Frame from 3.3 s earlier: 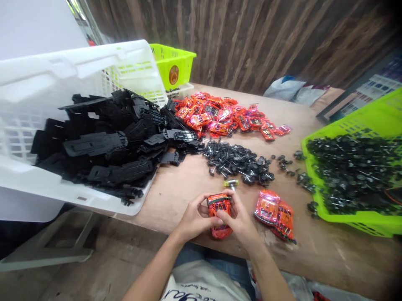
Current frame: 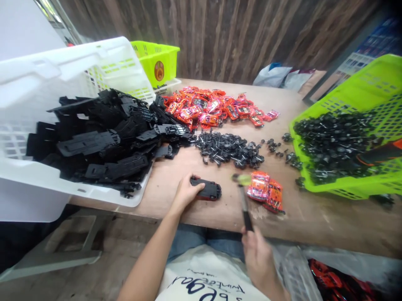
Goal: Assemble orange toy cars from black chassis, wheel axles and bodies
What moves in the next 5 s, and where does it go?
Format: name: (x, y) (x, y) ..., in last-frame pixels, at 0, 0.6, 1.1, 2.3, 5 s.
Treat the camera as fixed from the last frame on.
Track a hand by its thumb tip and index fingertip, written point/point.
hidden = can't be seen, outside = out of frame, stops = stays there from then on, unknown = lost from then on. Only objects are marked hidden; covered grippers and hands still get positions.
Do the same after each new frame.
orange toy car: (207, 190) (202, 187) (205, 176) (212, 178) hidden
left hand: (202, 186)/(198, 180) (207, 188)/(200, 182) (205, 180)/(195, 165) (218, 190)/(215, 174) (227, 161)/(236, 150)

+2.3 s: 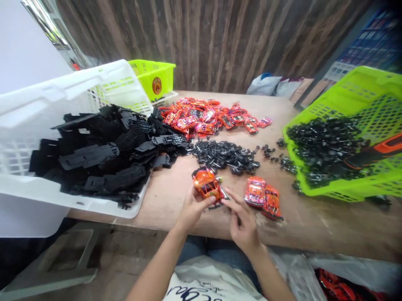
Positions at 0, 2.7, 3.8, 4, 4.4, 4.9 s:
black car chassis: hidden hidden (177, 139) (190, 165) (196, 169) (201, 174)
wheel axle with black wheels: hidden hidden hidden hidden (258, 177) (245, 198)
left hand: (214, 197)/(211, 182) (224, 168)/(231, 157) (171, 146)/(172, 146) (189, 169)/(183, 171) (197, 173)/(190, 174) (193, 174)/(193, 171)
right hand: (233, 211)/(224, 200) (290, 195)/(288, 188) (272, 145)/(275, 142) (270, 138)/(273, 136) (263, 173)/(260, 170) (240, 199)/(245, 197)

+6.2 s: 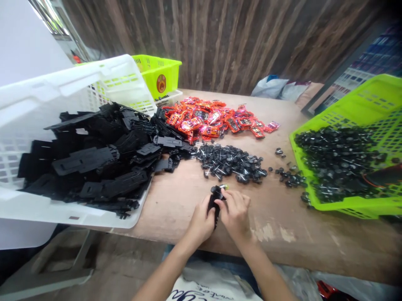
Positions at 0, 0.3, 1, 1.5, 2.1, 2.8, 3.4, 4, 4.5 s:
black car chassis: (214, 205) (219, 205) (207, 199) (210, 193) (211, 193) (207, 193) (201, 195) (201, 197) (203, 204)
wheel axle with black wheels: (217, 191) (224, 194) (201, 187) (202, 190) (202, 189) (197, 189) (192, 186) (193, 188) (195, 193)
wheel axle with black wheels: hidden hidden (242, 175) (224, 197) (224, 197) (216, 196) (206, 201) (207, 203) (208, 211)
left hand: (215, 209)/(221, 194) (216, 212)/(226, 199) (210, 196)/(203, 188) (214, 192)/(205, 189) (213, 191)/(204, 187) (207, 189)/(200, 185) (200, 191)/(192, 185) (201, 191)/(192, 186) (202, 200)/(193, 190)
right hand: (219, 200)/(219, 191) (219, 204)/(227, 188) (241, 176)/(244, 177) (227, 202)/(225, 202) (234, 192)/(234, 193) (239, 196)/(235, 194) (211, 126)/(215, 124) (228, 138)/(228, 138) (212, 130)/(212, 127)

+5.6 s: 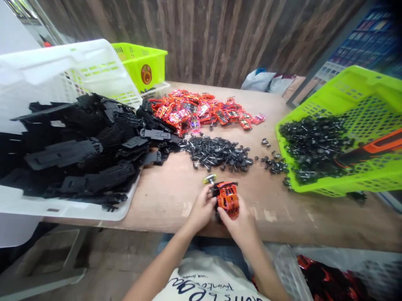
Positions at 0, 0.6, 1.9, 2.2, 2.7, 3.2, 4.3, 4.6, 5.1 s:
black car chassis: (217, 201) (215, 204) hidden hidden hidden (200, 214) hidden hidden hidden
orange car body: (229, 200) (218, 200) (194, 206) (195, 210) (193, 205) (194, 204) (214, 201) (240, 202) (256, 203)
left hand: (220, 200)/(217, 186) (224, 203)/(217, 188) (190, 202)/(191, 201) (190, 219)/(188, 197) (194, 209)/(192, 204) (197, 204)/(194, 203) (205, 203)/(215, 192) (195, 191)/(199, 173) (158, 144)/(155, 134)

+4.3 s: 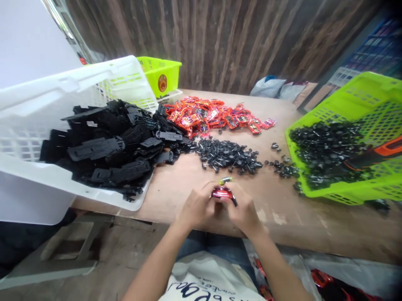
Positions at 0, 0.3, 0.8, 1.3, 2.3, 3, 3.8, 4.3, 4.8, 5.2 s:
orange car body: (222, 195) (247, 197) (264, 202) stops
black car chassis: hidden hidden (172, 136) (190, 185) (205, 199) (205, 200) (200, 181) (199, 177) (203, 182) (183, 183)
orange car body: hidden hidden hidden hidden hidden hidden hidden hidden (246, 127) (229, 199)
wheel axle with black wheels: hidden hidden hidden (274, 174) (209, 187) (210, 191) (190, 177) (191, 172) (195, 174) (175, 175)
wheel axle with black wheels: hidden hidden hidden hidden hidden hidden (210, 187) (207, 182) (208, 188) (188, 190)
left hand: (214, 197)/(224, 188) (205, 186)/(209, 169) (172, 143)/(169, 134) (187, 185)/(180, 172) (208, 197)/(209, 195) (209, 203)/(211, 201) (200, 178)/(193, 174) (199, 173)/(194, 171) (200, 176)/(196, 174) (184, 178)/(178, 173)
right hand: (224, 195)/(221, 188) (250, 202)/(251, 194) (273, 187)/(269, 183) (271, 172)/(273, 172) (208, 195)/(212, 188) (212, 197)/(210, 183) (211, 192)/(214, 178) (233, 139)/(236, 134) (245, 125)/(250, 125) (223, 178)/(228, 180)

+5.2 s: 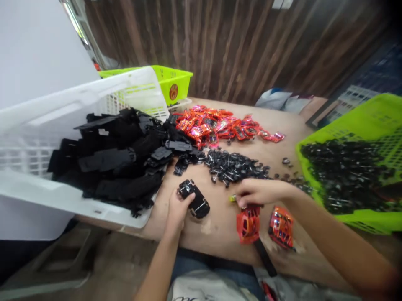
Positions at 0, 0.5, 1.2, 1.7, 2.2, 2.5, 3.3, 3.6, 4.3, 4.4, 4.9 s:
small mallet with yellow tips and black handle: (259, 246) (259, 246) (259, 246) (259, 246) (259, 246) (259, 246) (259, 246) (259, 246) (259, 246) (259, 246) (264, 230)
black car chassis: (193, 199) (191, 203) (216, 218) (217, 218) hidden hidden hidden hidden hidden (226, 236) (221, 218)
orange car body: (248, 224) (225, 218) (225, 215) (226, 216) (224, 221) (230, 230) (220, 225) (224, 226) (221, 224) (221, 224) (218, 228)
left hand: (196, 194)/(188, 188) (190, 202)/(183, 191) (221, 220)/(221, 202) (220, 219)/(221, 203) (230, 221)/(224, 208) (233, 233)/(226, 217) (218, 215)/(215, 215) (219, 234)/(214, 205) (223, 227)/(219, 223) (227, 227)/(222, 225) (216, 211)/(213, 206)
right hand: (240, 199)/(246, 201) (223, 225)/(231, 214) (218, 220)/(230, 204) (219, 220)/(231, 204) unknown

